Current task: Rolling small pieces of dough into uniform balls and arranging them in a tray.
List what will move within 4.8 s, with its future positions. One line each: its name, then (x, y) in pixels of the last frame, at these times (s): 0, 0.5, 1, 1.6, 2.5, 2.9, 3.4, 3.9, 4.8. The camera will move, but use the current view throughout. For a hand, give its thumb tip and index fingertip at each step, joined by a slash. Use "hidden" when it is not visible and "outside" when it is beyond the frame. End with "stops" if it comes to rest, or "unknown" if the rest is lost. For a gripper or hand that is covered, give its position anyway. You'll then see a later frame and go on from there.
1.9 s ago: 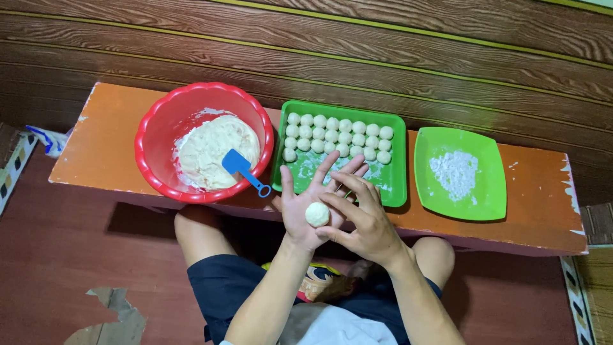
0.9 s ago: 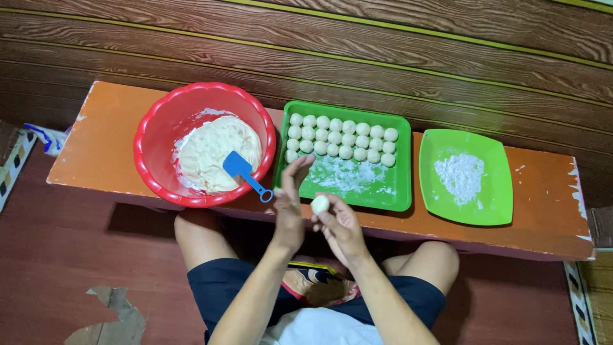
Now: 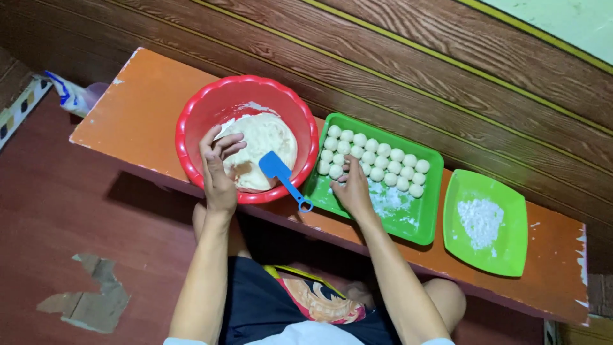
blue plastic spatula: (282, 177) (282, 177) (282, 159) (263, 162) (265, 160) (260, 158) (252, 151) (260, 154) (250, 171)
left hand: (206, 154)/(218, 125) (250, 171)/(245, 145) (248, 168)/(245, 151) (245, 158)/(248, 152) (259, 160)/(247, 157) (248, 152)/(246, 148) (251, 145)/(249, 143) (245, 140)/(244, 138) (246, 135)/(243, 131)
right hand: (334, 183)/(346, 158) (307, 189)/(307, 172) (295, 186)/(285, 170) (268, 192)/(267, 174) (268, 186)/(270, 170) (256, 179)/(259, 164) (252, 168)/(254, 156) (261, 171)/(262, 161) (235, 189)/(246, 179)

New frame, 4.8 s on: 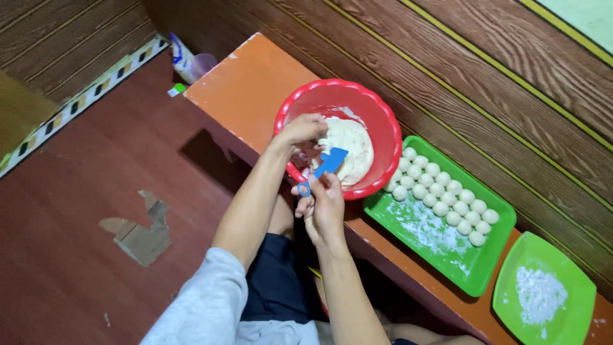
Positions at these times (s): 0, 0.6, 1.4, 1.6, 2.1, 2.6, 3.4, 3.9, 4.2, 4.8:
blue plastic spatula: (325, 168) (325, 170) (343, 164) (340, 163) (336, 169) (351, 177) stops
small piece of white dough: (321, 144) (322, 142) (315, 138) (316, 138) (318, 135) (349, 146) (495, 252) (499, 260) (492, 270) (497, 260)
left hand: (328, 134)/(326, 130) (327, 133)/(326, 131) (323, 133)/(322, 128) (324, 133)/(323, 129) (323, 131)/(330, 126) (364, 157)/(369, 134) (491, 258)/(502, 239) (493, 266)/(498, 265) (489, 263)/(500, 265) (504, 274)/(506, 281)
right hand: (311, 178)/(320, 173) (317, 179)/(319, 174) (346, 185)/(341, 174) (345, 185)/(340, 174) (341, 188)/(340, 177) (370, 188)/(380, 177) (496, 262)/(506, 247) (505, 268)/(508, 253) (545, 290)/(511, 249) (514, 262)/(510, 242)

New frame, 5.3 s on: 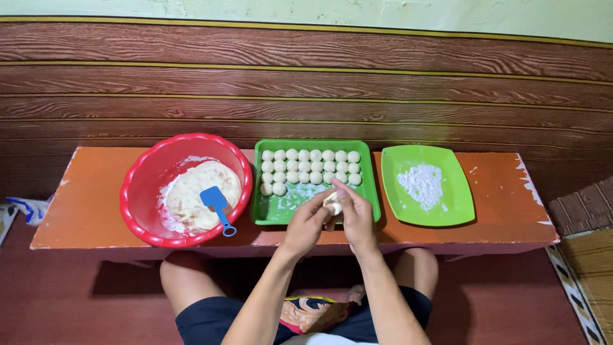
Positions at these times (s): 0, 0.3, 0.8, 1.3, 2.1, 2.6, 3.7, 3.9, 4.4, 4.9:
small piece of white dough: (332, 203) (332, 202) (330, 207) (329, 199) (317, 197) (302, 192) (322, 205) (321, 205) (319, 204) (325, 211)
left hand: (330, 209)/(343, 193) (324, 197)/(329, 183) (321, 216)/(334, 194) (317, 198)/(324, 185) (313, 202)/(317, 185) (301, 191)/(298, 179) (315, 198)/(322, 192) (315, 198)/(325, 189) (306, 194)/(305, 173) (322, 210)/(328, 195)
right hand: (337, 193)/(329, 182) (345, 193)/(332, 177) (330, 199)/(320, 191) (343, 187)/(320, 177) (322, 197)/(309, 185) (359, 189)/(346, 160) (326, 196)/(309, 190) (329, 196)/(306, 206) (321, 204)/(311, 190) (330, 197)/(318, 185)

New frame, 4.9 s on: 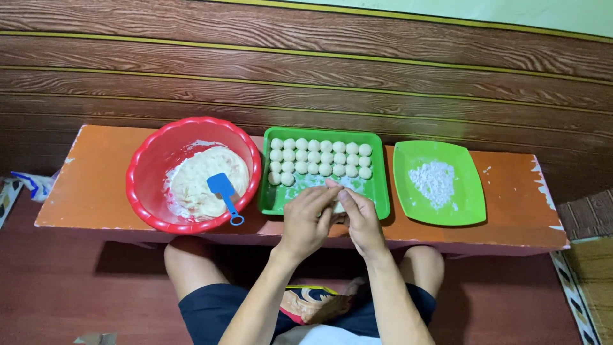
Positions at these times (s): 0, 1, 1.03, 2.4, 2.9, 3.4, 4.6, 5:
small piece of white dough: (338, 205) (333, 198) (333, 198) (335, 195) (333, 203) (337, 201) (329, 187) (324, 209)
left hand: (335, 204)/(343, 189) (331, 211)/(331, 176) (334, 209)/(326, 174) (342, 200)/(342, 187) (325, 205)/(335, 194) (327, 198)/(337, 184) (329, 196)/(330, 178) (317, 206)/(327, 201)
right hand: (345, 192)/(331, 178) (341, 191)/(327, 178) (341, 190)/(327, 176) (345, 186)/(337, 168) (333, 194)/(322, 178) (341, 178)/(323, 182) (338, 184)/(329, 170) (326, 197)/(318, 196)

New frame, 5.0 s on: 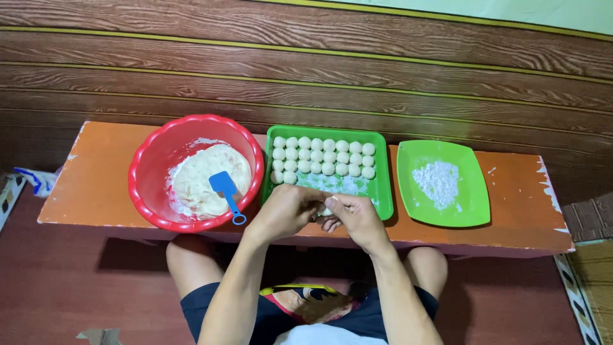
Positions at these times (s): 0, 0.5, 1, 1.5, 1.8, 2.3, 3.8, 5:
small piece of white dough: (327, 209) (332, 194) (328, 193) (324, 203) (325, 193) (319, 199) (328, 197) (327, 197)
left hand: (319, 206)/(329, 201) (324, 191)/(325, 182) (329, 202)/(324, 181) (313, 205)/(324, 195) (329, 210)/(326, 180) (314, 204)/(325, 189) (318, 197)/(322, 186) (336, 203)/(325, 182)
right hand: (328, 197)/(320, 196) (336, 189)/(327, 180) (329, 189)/(324, 182) (320, 194)/(314, 196) (327, 187)/(317, 188) (315, 193)/(310, 191) (332, 187)/(316, 186) (335, 191)/(328, 180)

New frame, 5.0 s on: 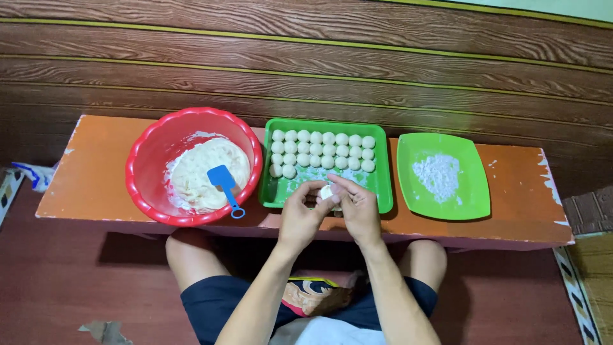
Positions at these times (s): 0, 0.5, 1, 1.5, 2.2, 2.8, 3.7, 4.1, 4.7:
left hand: (336, 198)/(325, 177) (326, 199)/(330, 182) (329, 192)/(330, 186) (325, 193)/(310, 164) (315, 185)/(319, 179) (316, 192)/(310, 186) (324, 202)/(319, 201) (327, 199)/(326, 193) (325, 192)/(325, 184)
right hand: (336, 187)/(329, 176) (328, 185)/(316, 198) (338, 181)/(324, 172) (333, 184)/(323, 177) (333, 185)/(328, 164) (336, 189)/(327, 178) (336, 193)/(331, 184) (344, 194)/(338, 183) (343, 189)/(340, 178)

